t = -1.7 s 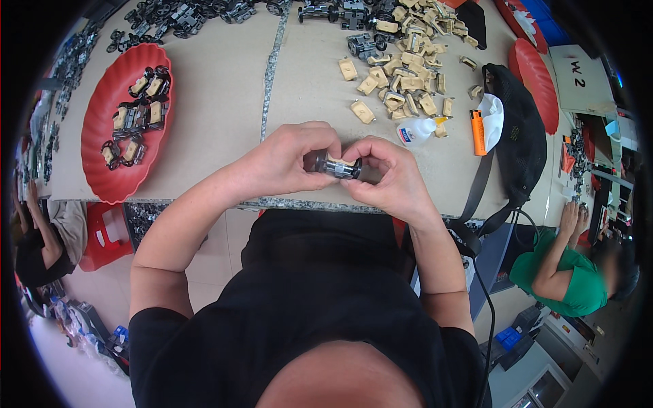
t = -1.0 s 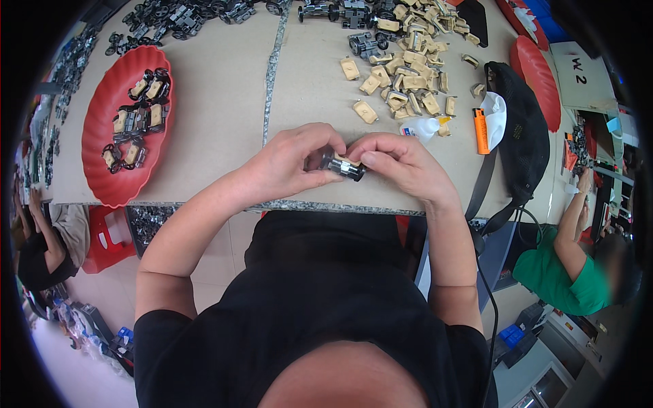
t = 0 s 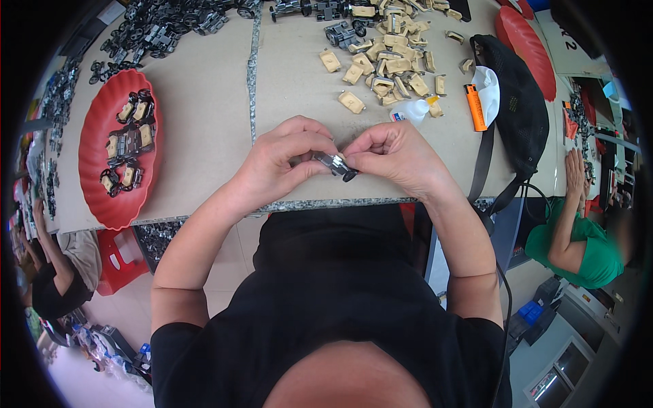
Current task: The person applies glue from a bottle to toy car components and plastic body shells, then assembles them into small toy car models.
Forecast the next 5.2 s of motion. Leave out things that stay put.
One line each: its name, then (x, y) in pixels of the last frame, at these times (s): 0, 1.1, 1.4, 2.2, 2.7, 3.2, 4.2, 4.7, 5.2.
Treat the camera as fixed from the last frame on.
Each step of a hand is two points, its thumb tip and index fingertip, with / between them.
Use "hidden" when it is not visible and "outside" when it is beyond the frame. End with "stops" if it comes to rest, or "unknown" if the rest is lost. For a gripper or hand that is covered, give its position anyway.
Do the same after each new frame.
black toy car with tan shell: (338, 165) (334, 162) (333, 164) (338, 161) (336, 165) (340, 155) (350, 157) stops
left hand: (326, 169)/(334, 154) (325, 172)/(326, 148) (323, 173)/(331, 153) (328, 171)/(331, 155) (328, 175)/(332, 157) (324, 169)/(330, 151) (344, 157)/(344, 143) (348, 160)/(342, 144) (350, 163)/(344, 146)
right hand: (350, 162)/(347, 161) (345, 184)/(344, 163) (345, 179)/(346, 157) (347, 176)/(350, 156) (346, 178)/(348, 156) (352, 170)/(350, 144) (354, 159)/(352, 134) stops

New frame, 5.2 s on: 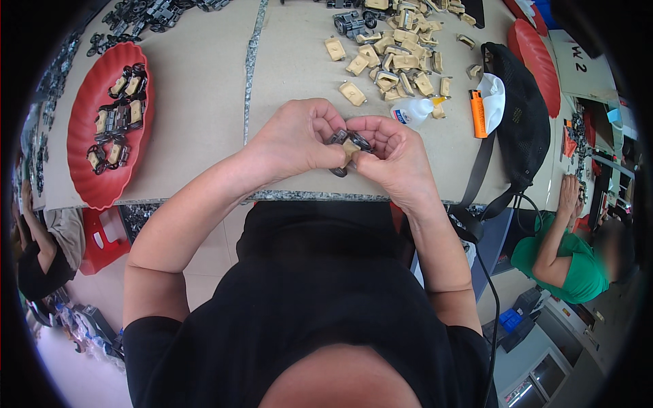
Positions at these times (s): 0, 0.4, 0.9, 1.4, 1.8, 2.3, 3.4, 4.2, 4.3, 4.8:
black toy car with tan shell: (349, 151) (351, 141) (339, 153) (341, 165) (340, 169) (340, 170) (127, 156) stops
white glue bottle with yellow nozzle: (413, 110) (413, 110) (413, 110) (413, 110) (413, 110) (413, 110) (414, 111) (386, 116) (384, 116) (428, 122)
tan plastic body shell: (335, 49) (335, 49) (335, 49) (335, 49) (335, 49) (335, 49) (339, 53) (349, 130) (350, 127) (340, 122)
left hand: (345, 157)/(340, 137) (345, 162)/(338, 125) (330, 173)/(332, 146) (329, 181)/(331, 159) (330, 183)/(330, 165) (328, 182)/(329, 165) (328, 56)/(346, 43) (342, 115)/(358, 124) (345, 119)/(360, 123) (340, 133)/(351, 113)
right hand: (349, 156)/(347, 126) (356, 143)/(355, 123) (351, 155)/(351, 143) (346, 184)/(349, 158) (348, 188)/(350, 164) (346, 187)/(347, 161) (401, 121)/(429, 106) (396, 128)/(385, 92) (393, 126)/(382, 91) (432, 131)/(435, 110)

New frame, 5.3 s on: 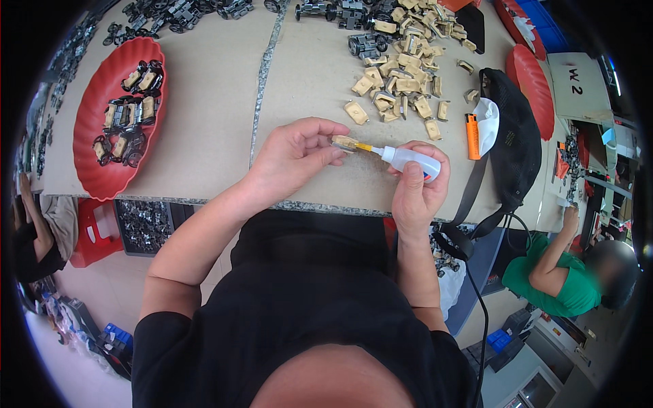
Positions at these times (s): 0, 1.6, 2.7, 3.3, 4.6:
white glue bottle with yellow nozzle: (410, 161) (400, 169) (402, 169) (427, 144) (424, 136)
tan plastic body shell: (345, 144) (345, 144) (343, 140) (344, 139) (371, 157)
left hand: (338, 153)/(348, 134) (339, 154)/(350, 134) (337, 150)/(346, 134) (337, 149)/(345, 132) (349, 56)/(367, 40)
right hand: (410, 164)/(418, 149) (386, 174)/(408, 160) (388, 172)/(412, 158) (416, 148)/(437, 134) (392, 165)/(378, 156)

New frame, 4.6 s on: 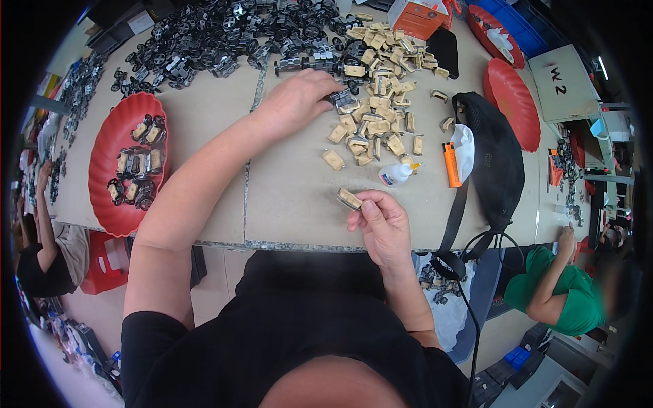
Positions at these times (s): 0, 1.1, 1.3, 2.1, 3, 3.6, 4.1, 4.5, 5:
tan plastic body shell: (350, 199) (330, 181) (318, 186) (311, 202) (313, 199) (313, 199) (310, 209) stops
black toy car chassis: (343, 100) (305, 215) (306, 214) (302, 211) (305, 206) (309, 206) (303, 215) stops
left hand: (328, 105)/(342, 87) (294, 222)/(302, 212) (299, 223)/(305, 212) (298, 214)/(313, 184) (301, 212)/(310, 188) (304, 216)/(307, 198) (297, 222)/(297, 206) (299, 222)/(295, 209) (300, 227)/(302, 212)
right hand: (371, 204)/(358, 197) (348, 189)/(342, 182) (332, 195)/(328, 187) (321, 205)/(319, 204) (316, 224)/(318, 196) (318, 218)/(318, 197) (316, 226)/(316, 207) stops

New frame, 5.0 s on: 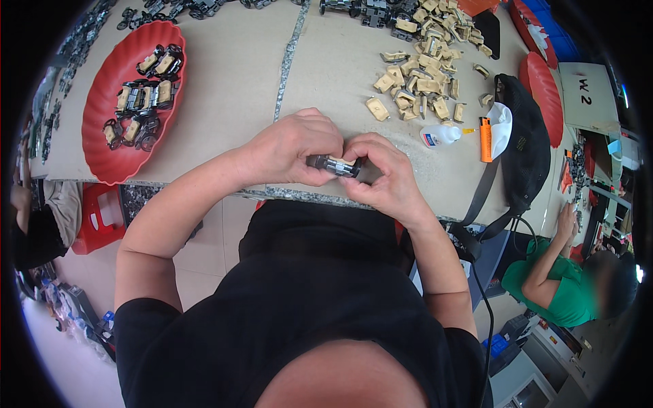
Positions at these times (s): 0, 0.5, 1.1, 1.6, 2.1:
tan plastic body shell: (344, 161) (343, 164) (350, 162) (357, 155) (357, 166)
black toy car chassis: (338, 166) (338, 168) (348, 174) (359, 160) (359, 168)
left hand: (329, 177)/(334, 160) (329, 178)/(330, 162) (337, 153)/(344, 130) (354, 152)/(354, 141) (353, 167)/(351, 152)
right hand: (347, 181)/(351, 160) (347, 183)/(351, 162) (367, 183)/(361, 164) (373, 162)/(369, 141) (363, 170)/(360, 156)

